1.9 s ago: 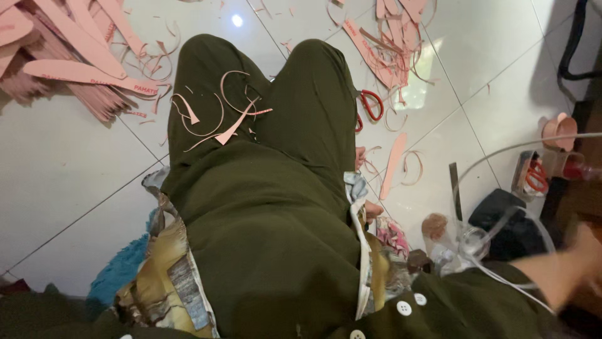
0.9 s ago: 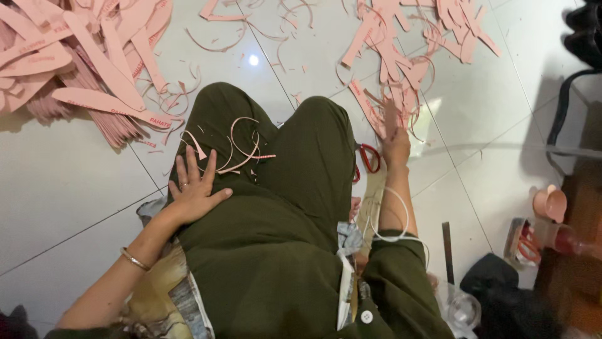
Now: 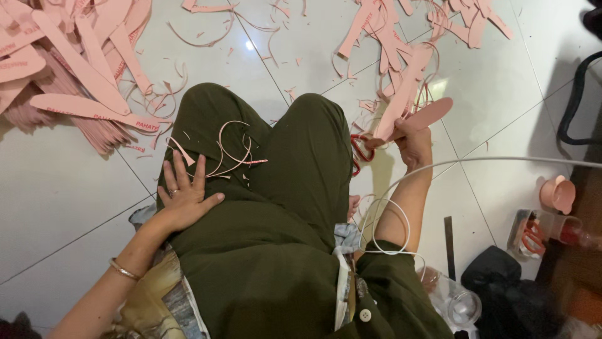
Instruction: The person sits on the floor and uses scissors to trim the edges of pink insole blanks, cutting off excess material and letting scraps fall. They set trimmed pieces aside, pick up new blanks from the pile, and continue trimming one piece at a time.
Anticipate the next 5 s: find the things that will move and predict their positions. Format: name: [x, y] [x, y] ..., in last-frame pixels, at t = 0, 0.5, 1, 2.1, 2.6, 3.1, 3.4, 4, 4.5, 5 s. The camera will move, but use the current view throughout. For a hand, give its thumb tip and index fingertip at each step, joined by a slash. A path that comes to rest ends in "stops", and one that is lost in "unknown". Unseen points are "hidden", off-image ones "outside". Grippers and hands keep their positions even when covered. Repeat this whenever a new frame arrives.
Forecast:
pink insole blank with traced outline: [356, 29] [356, 29] [357, 31] [298, 55] [297, 47] [275, 45] [304, 64] [347, 64] [277, 84] [240, 114]
pink insole piece with rounded tip: [421, 118] [357, 111] hidden [361, 115] stops
pink insole blank with red lettering: [403, 92] [326, 99] [313, 84] stops
left hand: [225, 198]/[203, 155] [226, 199]/[202, 157] [223, 202]/[199, 164] [222, 206]/[198, 170] [228, 199]/[204, 160] [242, 187]/[249, 145] [238, 84]/[241, 59] [244, 99]/[241, 58] [287, 127]/[291, 98] [251, 148]/[255, 123]
right hand: [398, 119]/[399, 111] [358, 101]/[366, 81] [322, 66]/[333, 50] [356, 83]/[386, 57] [304, 87]/[304, 73] [310, 92]/[305, 86] [334, 123]/[332, 118] [362, 121]/[361, 116] [312, 136]/[315, 131] [351, 129]/[357, 127]

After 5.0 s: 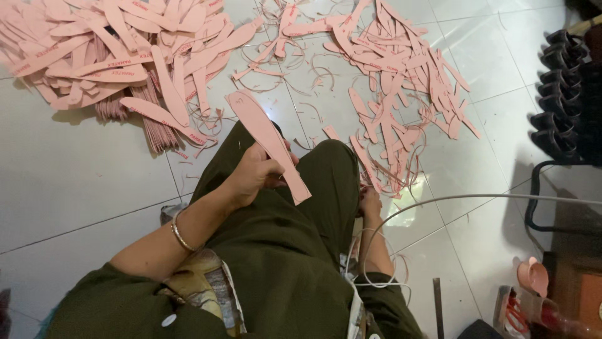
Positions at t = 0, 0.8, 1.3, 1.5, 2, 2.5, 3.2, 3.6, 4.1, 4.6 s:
red-handled scissors: [363, 191] [405, 170] [335, 179] [327, 190] [304, 197] [296, 187] [334, 178] [316, 190] [310, 203] [313, 197]
pink insole blank with traced outline: [269, 146] [264, 135] [266, 143] [283, 159] [289, 165] [277, 154] [255, 118] [267, 114] [278, 113] [280, 119]
left hand: [280, 166]/[287, 149] [274, 156]/[278, 135] [276, 161]/[280, 143] [287, 156]/[297, 157] [294, 171]/[304, 175] [288, 165]/[296, 172] [279, 144]/[275, 125] [287, 141]/[267, 116] [304, 166]/[282, 121] [306, 172]/[280, 125]
right hand: [354, 183]/[359, 183] [414, 182]/[389, 173] [330, 197]/[324, 190] [315, 207]/[312, 191] [316, 201]/[308, 204] [351, 191]/[354, 177] [328, 206]/[322, 176] [317, 226]/[305, 189] [312, 227]/[297, 195] [315, 224]/[300, 197]

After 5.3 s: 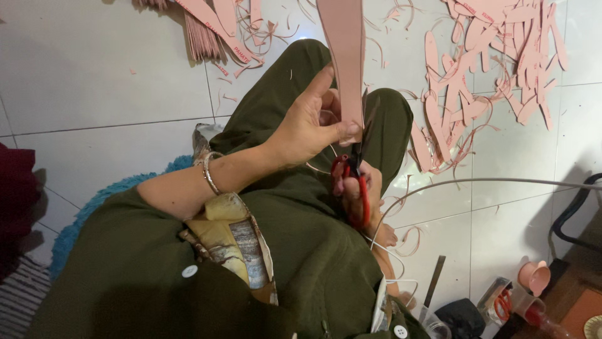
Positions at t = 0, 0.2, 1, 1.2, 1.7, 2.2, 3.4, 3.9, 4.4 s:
red-handled scissors: [356, 160] [354, 164] [384, 148] [372, 151] [360, 158] [357, 162] [345, 159] [354, 157] [356, 161]
pink insole blank with traced outline: [346, 57] [356, 63] [373, 100] [359, 111] [348, 103] [346, 106] [349, 135] [344, 142] [345, 146]
left hand: [356, 127]/[349, 60] [355, 141]/[352, 67] [345, 167]/[360, 104] [355, 135]/[364, 98] [347, 109]/[341, 96] [345, 112]/[340, 98] [352, 115]/[357, 104] [350, 116]/[353, 113] [352, 108]/[352, 106]
right hand: [347, 177]/[337, 175] [339, 176]/[334, 162] [358, 158]/[350, 153] [351, 164]/[350, 156] [340, 171]/[338, 151] [335, 165]/[334, 172] [338, 156]/[332, 160] stops

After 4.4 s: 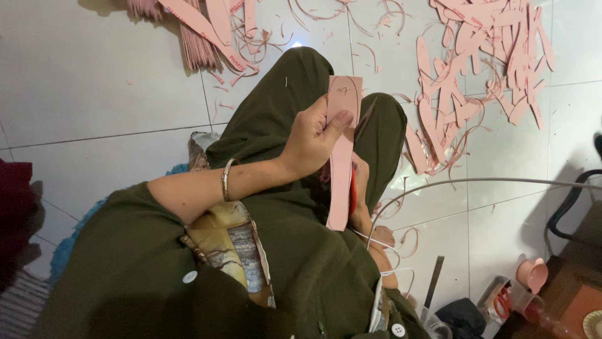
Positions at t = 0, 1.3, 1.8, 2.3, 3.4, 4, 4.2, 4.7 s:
red-handled scissors: [353, 165] [361, 146] [364, 145] [362, 152] [406, 126] [432, 118] [399, 122] [362, 135]
pink insole blank with traced outline: [341, 151] [346, 160] [345, 163] [341, 167] [332, 172] [363, 74] [336, 66] [307, 51]
left hand: [347, 114]/[347, 111] [357, 128]/[359, 123] [358, 134]/[361, 126] [354, 139]/[360, 125] [348, 149]/[349, 139] [342, 82]/[358, 85] [358, 118]/[363, 116] [354, 106]/[357, 108]
right hand: [333, 159]/[328, 163] [342, 154]/[340, 156] [343, 153]/[344, 155] [347, 159]/[346, 159] [382, 138]/[377, 153] [408, 111]/[404, 116] [376, 123]/[373, 126] [355, 154]/[345, 131]

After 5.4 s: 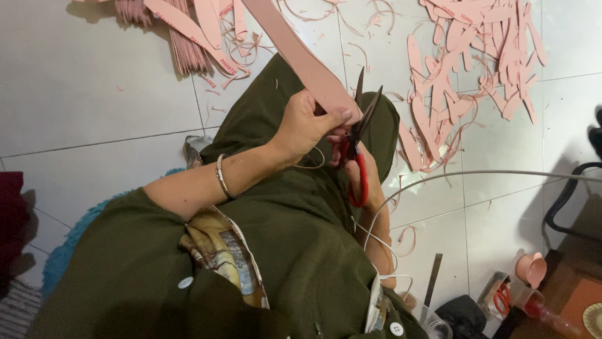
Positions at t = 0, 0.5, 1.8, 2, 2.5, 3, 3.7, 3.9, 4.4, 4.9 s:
red-handled scissors: [355, 138] [352, 143] [348, 157] [353, 156] [350, 158] [345, 160] [347, 159] [347, 157] [347, 162] [349, 165]
pink insole blank with traced outline: [301, 57] [306, 58] [323, 68] [336, 73] [333, 76] [332, 82] [334, 97] [333, 97] [331, 110] [335, 125]
left hand: [348, 110]/[350, 113] [344, 112]/[341, 107] [339, 141]/[338, 139] [341, 147]/[339, 145] [342, 142]/[342, 142] [335, 114]/[335, 109] [339, 126]/[341, 125] [332, 120]/[333, 119] [333, 116]/[336, 113] [337, 127]/[339, 127]
right hand: [351, 163]/[333, 138] [352, 165]/[332, 148] [333, 165]/[330, 163] [337, 160]/[334, 163] [337, 169]/[332, 161] [333, 171]/[330, 167] [333, 169]/[329, 165] [332, 170]/[329, 171] [329, 167]/[324, 167] [329, 165]/[324, 166]

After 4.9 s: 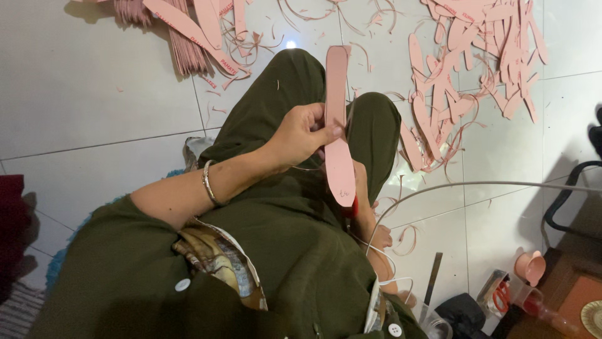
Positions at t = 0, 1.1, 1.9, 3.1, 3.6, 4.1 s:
red-handled scissors: [350, 165] [350, 151] [349, 152] [350, 133] [354, 134] [352, 144]
pink insole blank with traced outline: [337, 126] [339, 142] [340, 159] [341, 169] [343, 177] [338, 177]
left hand: [339, 129]/[341, 128] [343, 129]/[343, 127] [344, 131]/[346, 127] [349, 113]/[343, 119] [350, 121]/[346, 125] [351, 125]/[340, 128]
right hand: [330, 166]/[325, 167] [328, 166]/[325, 174] [328, 163]/[323, 164] [332, 153]/[326, 163] [336, 150]/[330, 160] [334, 156]/[332, 160]

